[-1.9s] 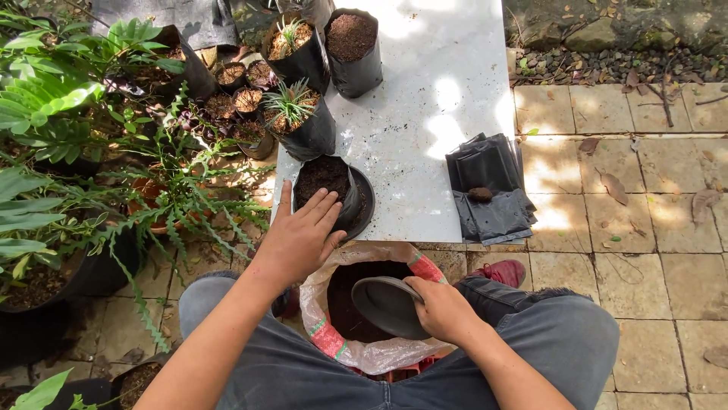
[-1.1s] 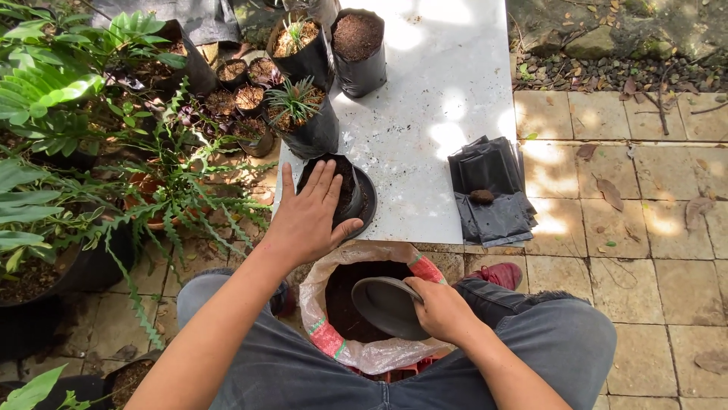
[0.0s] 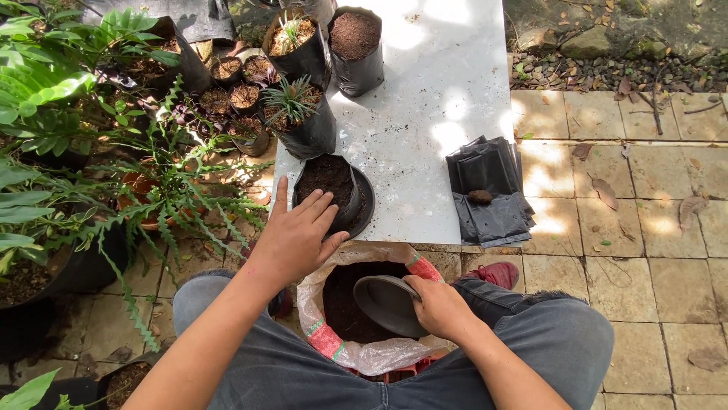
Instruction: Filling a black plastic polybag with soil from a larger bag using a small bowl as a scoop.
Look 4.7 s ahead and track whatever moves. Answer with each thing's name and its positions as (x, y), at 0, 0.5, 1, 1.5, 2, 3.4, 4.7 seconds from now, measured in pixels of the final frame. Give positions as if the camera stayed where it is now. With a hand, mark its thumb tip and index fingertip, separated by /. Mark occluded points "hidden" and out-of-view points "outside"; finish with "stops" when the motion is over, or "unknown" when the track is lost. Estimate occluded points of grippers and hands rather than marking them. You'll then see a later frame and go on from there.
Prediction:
dark gray shallow bowl: (392, 305) (393, 303) (374, 302) (379, 304) (384, 307) (416, 218) (357, 152)
left hand: (346, 235)/(336, 206) (345, 237)/(324, 195) (348, 243)/(353, 234) (342, 309)/(351, 313) (347, 276)/(352, 276) (343, 258)/(339, 256) (327, 245)/(302, 213)
right hand: (417, 298)/(403, 279) (415, 297)/(403, 280) (386, 294)/(383, 284) (374, 315)/(378, 310) (404, 289)/(395, 278) (447, 210)/(450, 211) (387, 143)/(388, 126)

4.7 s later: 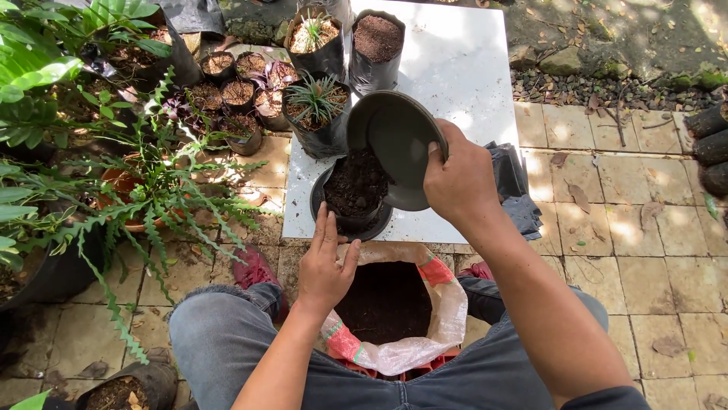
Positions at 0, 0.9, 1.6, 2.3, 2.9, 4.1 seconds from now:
dark gray shallow bowl: (396, 150) (386, 142) (444, 217) (435, 203) stops
left hand: (356, 243)/(334, 211) (344, 240)/(322, 210) (324, 229)/(321, 212) (340, 182)/(326, 202) (323, 181)/(326, 201) (328, 192)/(326, 218)
right hand: (436, 142)/(433, 126) (424, 137)/(420, 114) (472, 229)/(469, 232) (348, 235)/(362, 193) (344, 226)/(358, 178) (378, 169)/(388, 170)

